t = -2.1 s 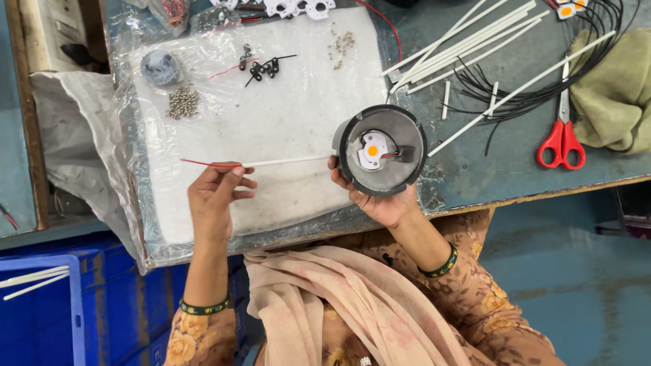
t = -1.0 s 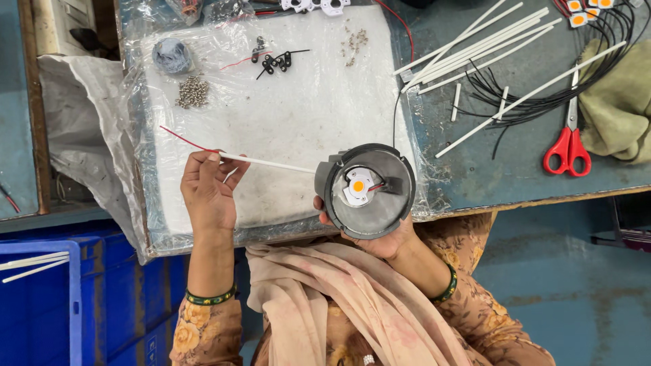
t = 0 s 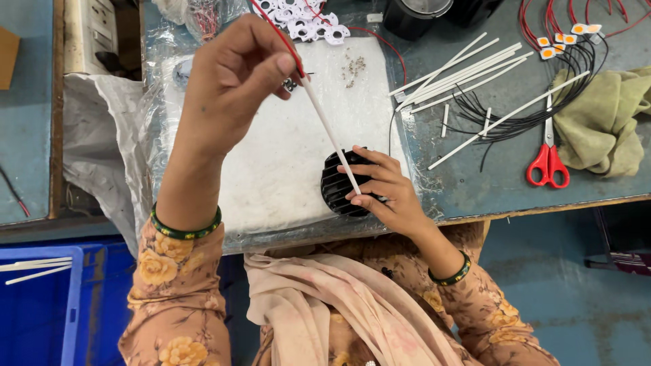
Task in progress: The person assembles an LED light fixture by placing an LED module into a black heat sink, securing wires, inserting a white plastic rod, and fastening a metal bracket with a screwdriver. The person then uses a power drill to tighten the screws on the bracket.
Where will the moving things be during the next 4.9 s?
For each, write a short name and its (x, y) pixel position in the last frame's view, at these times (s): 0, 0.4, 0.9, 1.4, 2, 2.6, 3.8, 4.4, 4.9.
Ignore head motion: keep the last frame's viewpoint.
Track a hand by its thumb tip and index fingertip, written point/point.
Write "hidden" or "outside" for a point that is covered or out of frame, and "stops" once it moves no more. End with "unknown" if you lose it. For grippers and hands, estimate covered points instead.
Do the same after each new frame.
black finned heat sink housing: (351, 183) (351, 184) (352, 182) (354, 181) (384, 159) (367, 161) (367, 156) (369, 157) (372, 165)
white sleeve with red wire: (331, 136) (335, 132) (349, 120) (346, 133) (306, 148) (286, 154) (285, 148) (293, 145) (299, 144)
left hand: (287, 59)/(283, 67) (288, 38)/(291, 47) (330, 22)/(340, 29) (291, 140)/(299, 127) (317, 161)/(321, 146) (355, 159)/(359, 149) (350, 176)/(365, 147) (364, 162)/(366, 156) (366, 182)/(375, 171)
right hand: (352, 202)/(352, 200) (352, 207)/(353, 183) (361, 225)/(345, 186) (357, 218)/(347, 178) (423, 159)/(365, 146) (411, 162)/(361, 153) (408, 160)/(358, 153) (410, 163)/(360, 157) (410, 168)/(359, 161)

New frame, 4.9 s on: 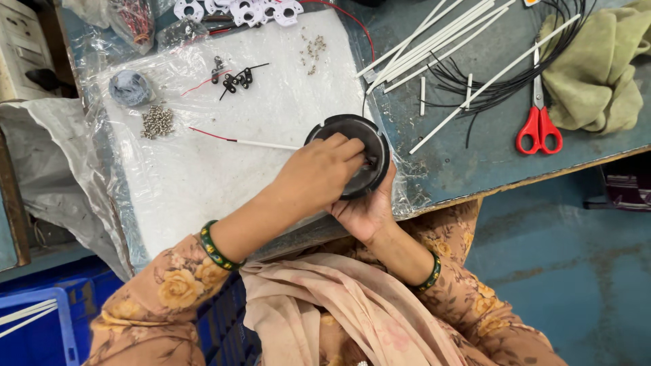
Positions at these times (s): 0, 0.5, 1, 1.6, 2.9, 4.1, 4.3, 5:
black finned heat sink housing: (353, 156) (352, 161) (365, 165) (314, 159) stops
white sleeve with red wire: (271, 145) (266, 160) (280, 142) (301, 116) stops
small black bracket: (215, 76) (215, 76) (215, 76) (215, 76) (215, 76) (223, 46) (226, 49) (241, 160)
left hand: (346, 180)/(355, 166) (348, 188)/(353, 179) (215, 189)/(210, 164) (336, 190)/(279, 127) (218, 81)/(217, 81) (216, 39)/(221, 37) (232, 49)/(224, 44) (237, 175)/(218, 165)
right hand: (393, 154)/(338, 152) (393, 155)/(337, 159) (421, 190)/(378, 109) (324, 197)/(300, 158) (320, 199)/(318, 161) stops

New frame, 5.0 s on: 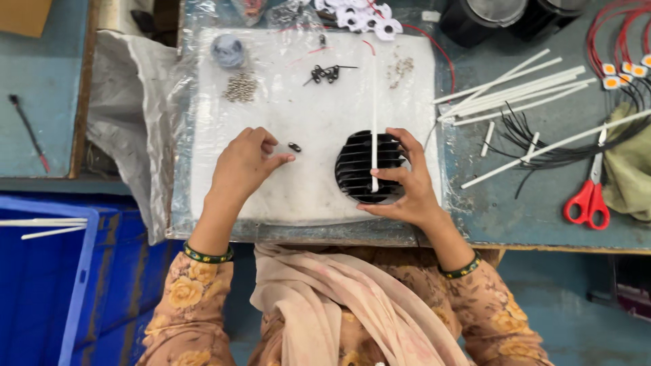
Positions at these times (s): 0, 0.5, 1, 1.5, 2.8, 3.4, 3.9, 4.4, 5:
black finned heat sink housing: (369, 167) (365, 125) (365, 132) (355, 144) (348, 144) (346, 136) (344, 141) stops
white sleeve with red wire: (374, 122) (371, 78) (368, 85) (356, 107) (344, 95) (346, 91) (349, 94) stops
small black bracket: (295, 147) (303, 140) (310, 133) (330, 151) (346, 158) (353, 160) (358, 162) stops
green electric screwdriver: hidden hidden hidden hidden hidden hidden (514, 62) (492, 104) (437, 92)
left hand: (287, 159)/(272, 146) (311, 135)/(315, 134) (300, 135)/(309, 135) (327, 158)/(330, 146) (340, 168)/(350, 162) (349, 160)/(348, 153) (352, 169)/(349, 158) stops
right hand: (362, 207)/(376, 171) (361, 160)/(375, 122) (359, 166)/(373, 128) (346, 184)/(358, 145) (339, 188)/(349, 149) unknown

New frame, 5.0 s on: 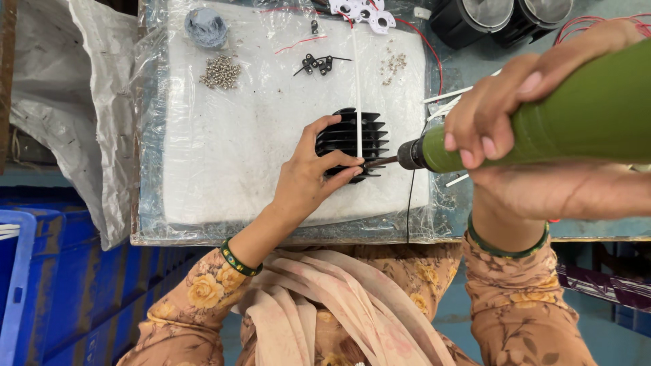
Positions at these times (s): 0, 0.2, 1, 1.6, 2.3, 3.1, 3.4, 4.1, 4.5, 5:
black finned heat sink housing: (350, 145) (349, 143) (352, 144) (352, 147) (351, 147) (360, 145) (362, 137) (362, 151) (381, 155) (379, 155)
white sleeve with red wire: (358, 97) (357, 95) (359, 92) (359, 97) (360, 99) (366, 93) (368, 86) (365, 102) (380, 104) (379, 106)
small black bracket: (364, 166) (361, 165) (366, 166) (363, 169) (362, 169) (368, 166) (371, 163) (372, 174) (391, 177) (393, 178)
green electric screwdriver: (534, 124) (514, 120) (541, 122) (538, 141) (536, 127) (501, 128) (482, 169) (555, 178) (578, 197) (553, 200)
left hand: (357, 172)/(355, 162) (357, 170)/(355, 161) (359, 173)/(357, 163) (363, 194)/(368, 160) (362, 190)/(366, 162) (366, 187)/(362, 115) (366, 177)/(358, 122) (369, 191)/(359, 135) (389, 193)/(380, 138) (389, 198)/(397, 151)
right hand: outside/(518, 55) outside/(499, 79) outside/(522, 119) outside/(570, 112) outside/(569, 93) (635, 155)/(523, 125) (562, 171)/(541, 183) (609, 188)/(622, 197) (587, 224)/(642, 219) (622, 220)/(627, 229)

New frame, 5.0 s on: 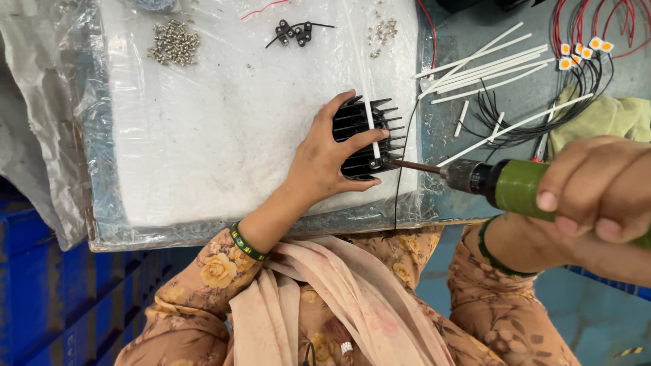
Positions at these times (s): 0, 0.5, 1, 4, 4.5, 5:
black finned heat sink housing: (364, 137) (366, 138) (365, 137) (377, 135) stops
green electric screwdriver: (544, 191) (549, 191) (548, 188) hidden hidden (557, 251)
left hand: (374, 181)/(384, 134) (374, 181)/(384, 134) (375, 182)/(384, 135) (386, 187)/(392, 133) stops
right hand: (612, 216)/(614, 223) (630, 228)/(624, 231) (620, 215)/(624, 225) unknown

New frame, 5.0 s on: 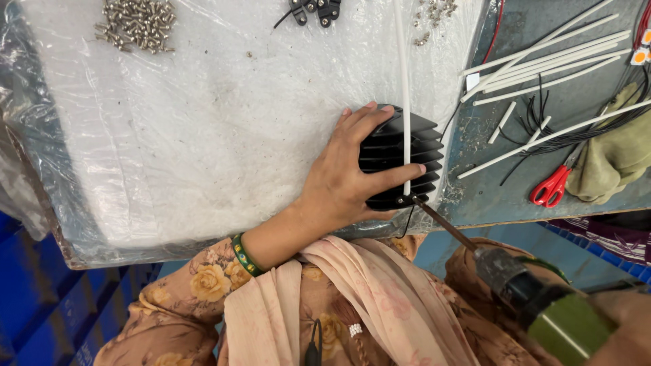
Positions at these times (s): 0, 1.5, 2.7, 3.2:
black finned heat sink housing: (399, 159) (399, 136) (394, 123) (394, 125)
white sleeve with red wire: (405, 94) (412, 109) (409, 87) (405, 88)
small black bracket: (408, 199) (416, 123) (413, 96) (409, 99)
green electric screwdriver: (561, 320) (621, 190) (622, 239) (620, 241)
left hand: (400, 209)/(417, 168) (408, 166)/(417, 98) (410, 147)/(416, 74) (407, 150)/(413, 75)

